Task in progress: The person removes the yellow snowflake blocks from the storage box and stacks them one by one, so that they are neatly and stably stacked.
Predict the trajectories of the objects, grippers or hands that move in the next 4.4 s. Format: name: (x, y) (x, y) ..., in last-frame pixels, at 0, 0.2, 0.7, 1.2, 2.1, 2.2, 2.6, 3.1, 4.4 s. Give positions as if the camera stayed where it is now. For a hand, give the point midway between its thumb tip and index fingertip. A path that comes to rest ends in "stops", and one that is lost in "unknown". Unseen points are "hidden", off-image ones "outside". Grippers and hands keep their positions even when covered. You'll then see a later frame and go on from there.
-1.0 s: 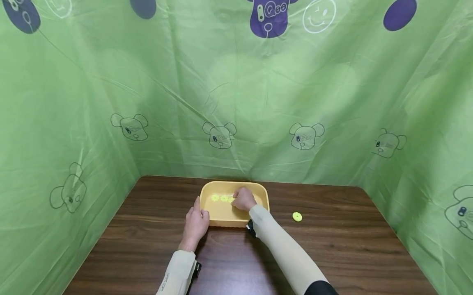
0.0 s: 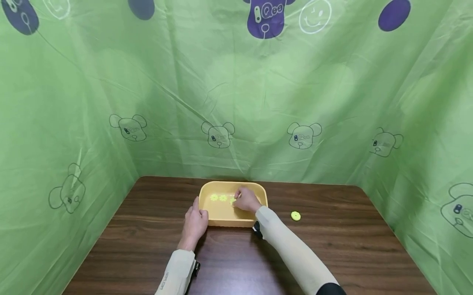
yellow snowflake block: (233, 200) (235, 197) (262, 186) (291, 198) (296, 214) stops
right hand: (233, 203) (236, 198) (263, 186) (292, 196) (296, 213) (296, 212) (296, 214) (297, 215) (241, 187)

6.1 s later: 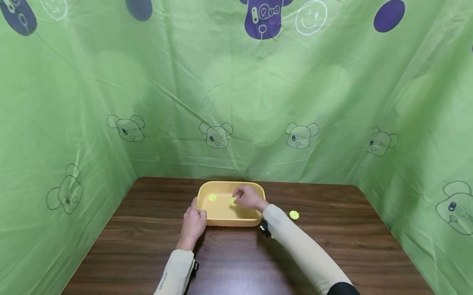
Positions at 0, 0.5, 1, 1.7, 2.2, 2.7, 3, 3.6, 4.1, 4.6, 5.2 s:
yellow snowflake block: (234, 202) (273, 198) (295, 214) stops
yellow snowflake block: (251, 206) (251, 206) (251, 206) (251, 206) (251, 206) (251, 206) hidden hidden hidden hidden (286, 196)
right hand: (234, 200) (271, 196) (295, 211) (293, 213) (288, 204) (251, 193) (247, 205) (248, 206) (246, 208) (242, 212) (286, 196)

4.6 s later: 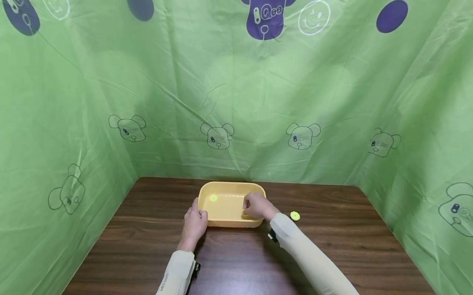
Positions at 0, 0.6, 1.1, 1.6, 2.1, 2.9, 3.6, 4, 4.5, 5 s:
yellow snowflake block: hidden (287, 196) (295, 213) stops
right hand: (244, 213) (287, 196) (296, 211) (296, 213) (295, 215) (287, 197) (227, 195) (212, 201) (214, 205) (217, 207)

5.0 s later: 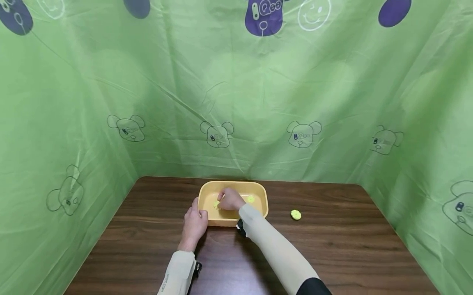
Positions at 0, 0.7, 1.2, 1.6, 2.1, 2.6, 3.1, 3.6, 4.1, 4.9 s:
yellow snowflake block: (217, 205) (242, 186) (285, 194) (296, 211) stops
right hand: (217, 206) (242, 186) (285, 192) (294, 210) (295, 211) (292, 216) (294, 216) (288, 203) (256, 187) unknown

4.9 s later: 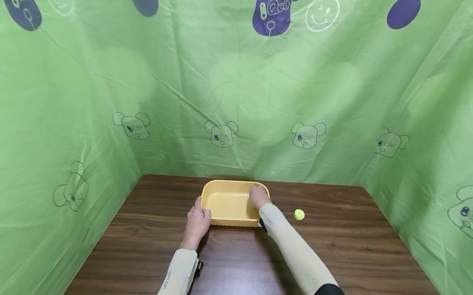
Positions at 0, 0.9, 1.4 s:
yellow snowflake block: hidden (246, 203) (278, 195)

